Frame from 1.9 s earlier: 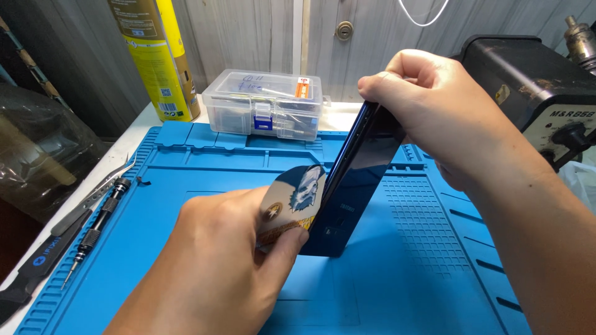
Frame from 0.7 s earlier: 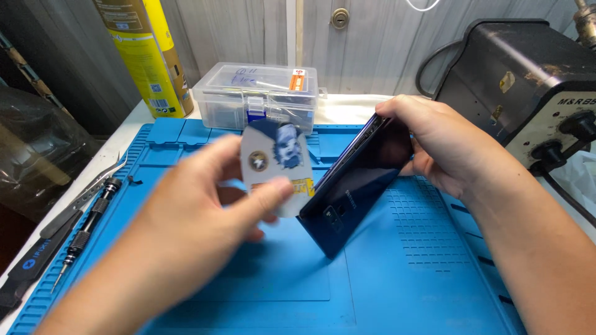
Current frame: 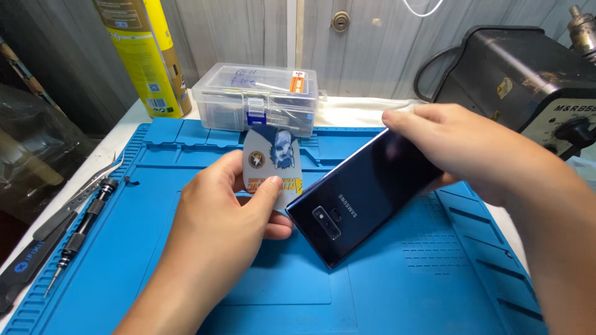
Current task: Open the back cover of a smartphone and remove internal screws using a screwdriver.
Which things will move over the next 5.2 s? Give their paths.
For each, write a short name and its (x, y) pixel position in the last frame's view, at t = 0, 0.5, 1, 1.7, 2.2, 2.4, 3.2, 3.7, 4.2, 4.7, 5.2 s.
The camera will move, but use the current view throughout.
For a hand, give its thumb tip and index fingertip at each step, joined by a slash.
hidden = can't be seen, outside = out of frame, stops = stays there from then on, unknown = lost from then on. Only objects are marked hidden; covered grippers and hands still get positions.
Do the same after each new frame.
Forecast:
dark blue smartphone body: (361, 191) (351, 231) (349, 252) (323, 234) (323, 234) (323, 234) (320, 226) (320, 226) (317, 227) (327, 231) (327, 231)
glossy phone back cover: (365, 196) (349, 220) (339, 217) (328, 188) (197, 160) (174, 162) (175, 165) (193, 152) (159, 66) (264, 150) (394, 122)
printed plastic pry card: (273, 166) (264, 167) (202, 142) (171, 185) (176, 204) (160, 225) (161, 221) (177, 197) (151, 143) (262, 206) (209, 193)
left hand: (275, 183)/(276, 176) (257, 175)/(244, 159) (200, 154)/(190, 153) (168, 195)/(132, 153) (222, 207)/(197, 218) (193, 205)/(179, 228) (197, 195)/(176, 237) (204, 181)/(196, 210) (158, 101)/(159, 135) (274, 171)/(262, 190) (194, 178)/(217, 201)
right hand: (392, 113)/(391, 145) (407, 172)/(404, 195) (406, 175)/(393, 202) (400, 90)/(370, 146) (262, 132)/(245, 153) (292, 207)/(284, 177) (304, 270)/(293, 201) (306, 268)/(292, 202) (299, 265)/(290, 192) (371, 148)/(363, 139) (453, 147)/(442, 133)

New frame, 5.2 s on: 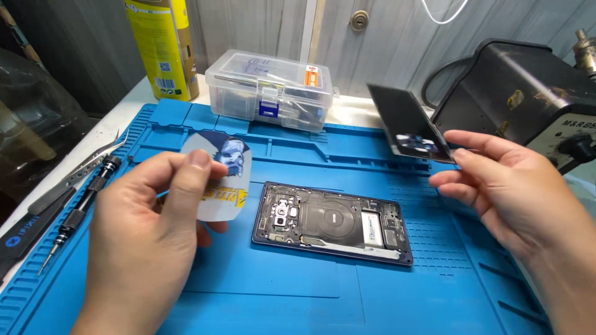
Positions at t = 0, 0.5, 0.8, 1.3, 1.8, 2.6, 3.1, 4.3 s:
dark blue smartphone body: (332, 222) (332, 222) (332, 222) (332, 222) (332, 222) (334, 234) (341, 237) (331, 240)
glossy phone back cover: (408, 121) (401, 132) stops
printed plastic pry card: (219, 175) (226, 168) (210, 140) (187, 23) (211, 138) stops
black precision screwdriver: (84, 205) (84, 205) (84, 205) (84, 205) (84, 205) (163, 137) (215, 143) (244, 153)
left hand: (204, 159)/(225, 185) (215, 188)/(238, 170) (196, 159)/(168, 119) (154, 29)/(152, 15) (62, 164)/(63, 155) (193, 168)/(133, 86) (241, 158)/(182, 91) (262, 172)/(222, 100)
right hand: (462, 151)/(450, 137) (432, 158)/(421, 141) (423, 168)/(418, 137) (419, 169)/(412, 145) (403, 163)/(390, 153) (352, 272)/(324, 198) (337, 207)/(324, 189) (331, 286)/(299, 211)

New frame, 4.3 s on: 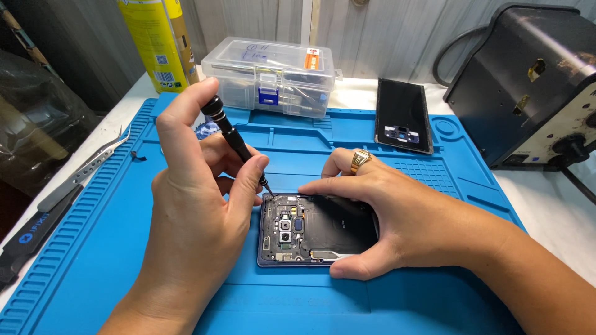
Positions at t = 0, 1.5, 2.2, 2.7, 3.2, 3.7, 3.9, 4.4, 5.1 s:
black precision screwdriver: (235, 141) (267, 139) (259, 136) (256, 139) (257, 139) (258, 140) (239, 133) (233, 94) (218, 96)
left hand: (259, 161)/(210, 86) (269, 169)/(260, 83) (262, 165)/(249, 81) (262, 164)/(237, 78) (265, 170)/(241, 78) (266, 169)/(235, 75) (266, 159)/(210, 72) (251, 106)/(235, 89) (244, 115)/(217, 74)

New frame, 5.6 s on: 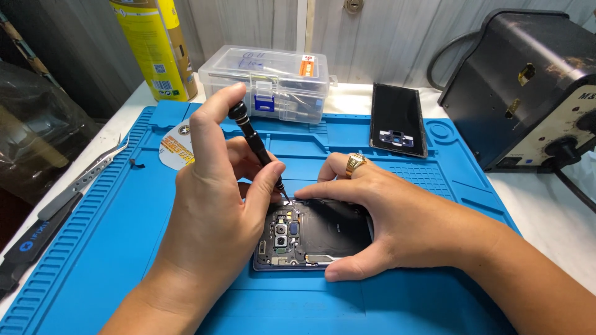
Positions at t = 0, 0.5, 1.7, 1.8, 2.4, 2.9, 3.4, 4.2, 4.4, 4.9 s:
black precision screwdriver: (258, 149) (288, 152) (285, 141) (283, 143) (284, 144) (277, 145) (279, 146) (230, 104) (214, 90) (269, 153)
left hand: (276, 166)/(236, 86) (301, 178)/(297, 89) (288, 169)/(291, 76) (290, 170)/(287, 77) (284, 173)/(282, 77) (285, 169)/(273, 79) (290, 179)/(275, 82) (251, 113)/(233, 97) (243, 106)/(222, 89) (287, 179)/(249, 89)

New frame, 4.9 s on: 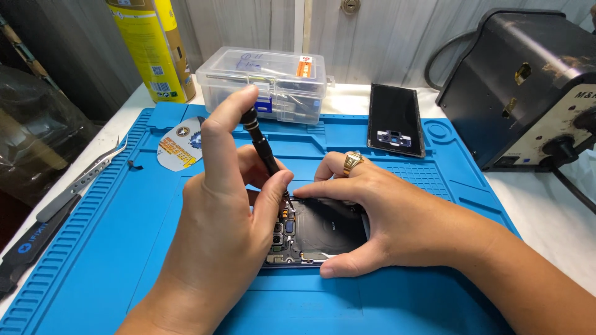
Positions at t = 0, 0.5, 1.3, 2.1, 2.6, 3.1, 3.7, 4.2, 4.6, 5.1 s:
black precision screwdriver: (265, 154) (293, 157) (286, 153) (278, 151) (225, 102) (201, 110) (259, 185) (277, 195) (278, 183) (279, 180)
left hand: (283, 180)/(245, 90) (298, 191)/(297, 94) (291, 181)/(287, 89) (286, 184)/(268, 81) (243, 120)/(228, 98) (228, 131)/(198, 86) (275, 216)/(238, 120) (298, 223)/(279, 131) (281, 213)/(276, 116) (282, 215)/(276, 116)

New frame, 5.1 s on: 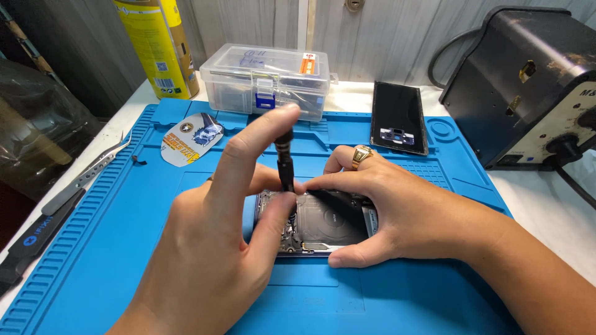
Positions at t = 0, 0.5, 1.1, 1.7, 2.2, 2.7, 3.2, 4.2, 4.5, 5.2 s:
black precision screwdriver: (286, 170) (283, 171) (262, 160) (217, 96) (213, 155) (229, 169) (248, 170) (259, 167) (251, 168) (246, 164)
left hand: (288, 206)/(284, 107) (289, 204)/(282, 106) (275, 194)/(237, 89) (237, 108)/(221, 92) (231, 181)/(174, 84) (246, 200)/(207, 107) (252, 208)/(237, 105) (263, 196)/(258, 103) (262, 194)/(248, 101) (256, 188)/(243, 97)

